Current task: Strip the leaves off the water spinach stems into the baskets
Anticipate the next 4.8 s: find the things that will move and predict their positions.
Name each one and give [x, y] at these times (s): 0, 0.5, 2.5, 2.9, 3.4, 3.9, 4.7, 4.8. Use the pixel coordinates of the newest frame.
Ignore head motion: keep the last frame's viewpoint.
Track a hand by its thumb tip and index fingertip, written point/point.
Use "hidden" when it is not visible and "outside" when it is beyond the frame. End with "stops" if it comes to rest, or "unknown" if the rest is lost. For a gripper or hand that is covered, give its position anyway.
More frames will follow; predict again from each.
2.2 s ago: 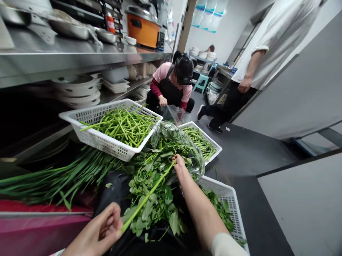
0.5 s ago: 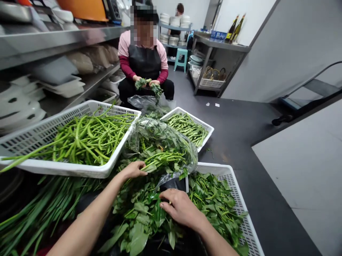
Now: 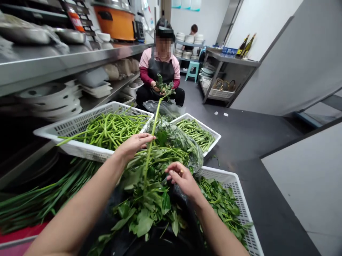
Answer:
water spinach stem: [151, 142] [151, 163] [145, 159] [160, 168] [157, 172] [145, 177] [128, 170] [125, 168]
left hand: [155, 137]/[155, 138] [150, 137]/[149, 136] [153, 160]/[152, 159] [169, 185]/[170, 179] [154, 167]/[156, 166] [148, 176]/[145, 183] [133, 179]/[134, 187] [130, 177]/[130, 187]
right hand: [168, 171]/[166, 171] [162, 184]/[158, 190] [194, 165]/[197, 173] [166, 190]/[167, 193] [170, 191]/[170, 202] [170, 194]/[174, 206] [126, 153]/[122, 145] [131, 174]/[128, 175]

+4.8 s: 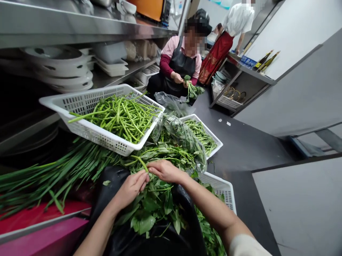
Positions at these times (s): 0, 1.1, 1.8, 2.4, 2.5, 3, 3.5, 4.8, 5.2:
water spinach stem: hidden [172, 151] [174, 165] [169, 175] [171, 178] [179, 182] [179, 184] [132, 123] hidden
left hand: [148, 174]/[146, 184] [169, 160]/[169, 160] [178, 165]/[172, 161] [174, 168]/[173, 169] [173, 170]/[173, 169] [184, 188]/[180, 189] [188, 199]/[176, 208] [131, 139]/[125, 147] unknown

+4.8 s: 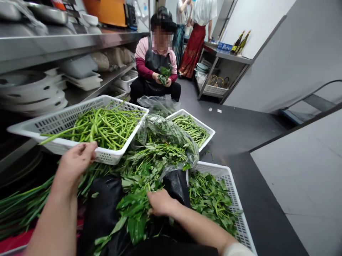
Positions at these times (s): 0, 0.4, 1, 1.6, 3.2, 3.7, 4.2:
water spinach stem: hidden hidden [144, 150] [148, 159] [158, 164] [163, 165] [153, 173]
right hand: [147, 214]/[147, 198] [168, 197]/[165, 193] [168, 173]/[165, 176] [158, 175]/[160, 177] [198, 188]/[192, 190] [158, 171]/[145, 182] [161, 166]/[159, 175]

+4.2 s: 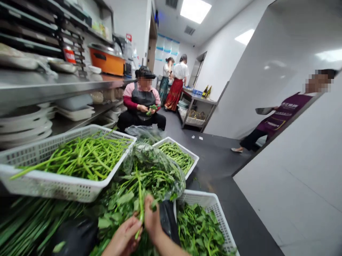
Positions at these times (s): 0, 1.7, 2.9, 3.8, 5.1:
water spinach stem: [141, 199] [81, 170] hidden hidden hidden
water spinach stem: hidden hidden [129, 174] [129, 185] [144, 195]
left hand: [145, 223]/[139, 236] [72, 191]/[70, 192] [131, 161]/[127, 165] [134, 180]/[129, 182] [138, 210]/[141, 215]
right hand: [148, 192]/[146, 203] [128, 244]/[128, 232] [156, 195]/[155, 200] [176, 186]/[179, 194] [148, 218]/[153, 225]

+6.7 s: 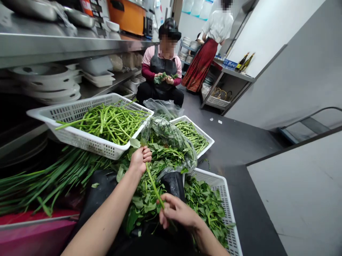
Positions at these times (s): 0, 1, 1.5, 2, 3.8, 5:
water spinach stem: [153, 183] [101, 118] hidden hidden hidden hidden
water spinach stem: hidden hidden [162, 148] [160, 130] [158, 148] [168, 159]
left hand: [147, 145]/[143, 148] [140, 176]/[135, 182] [144, 157]/[147, 152] [147, 138]/[147, 139] [142, 124]/[140, 125] [166, 148]/[163, 153]
right hand: [162, 209]/[159, 206] [127, 118]/[127, 114] [171, 149]/[170, 149] [171, 132]/[170, 133] [176, 166]/[178, 172] [195, 168]/[194, 175]

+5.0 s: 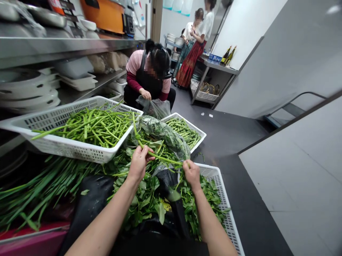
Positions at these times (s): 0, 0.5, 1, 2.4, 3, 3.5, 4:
water spinach stem: [155, 156] [152, 160] [151, 158] [151, 172] [132, 177] [145, 177] hidden
left hand: [151, 145]/[149, 150] [147, 144]/[144, 150] [146, 157]/[140, 168] [148, 184]/[150, 186] [135, 174]/[136, 179] [132, 204]/[131, 212] unknown
right hand: [183, 161]/[183, 168] [175, 172]/[174, 171] [164, 172]/[169, 181] [152, 203]/[150, 205] [140, 215]/[138, 221] unknown

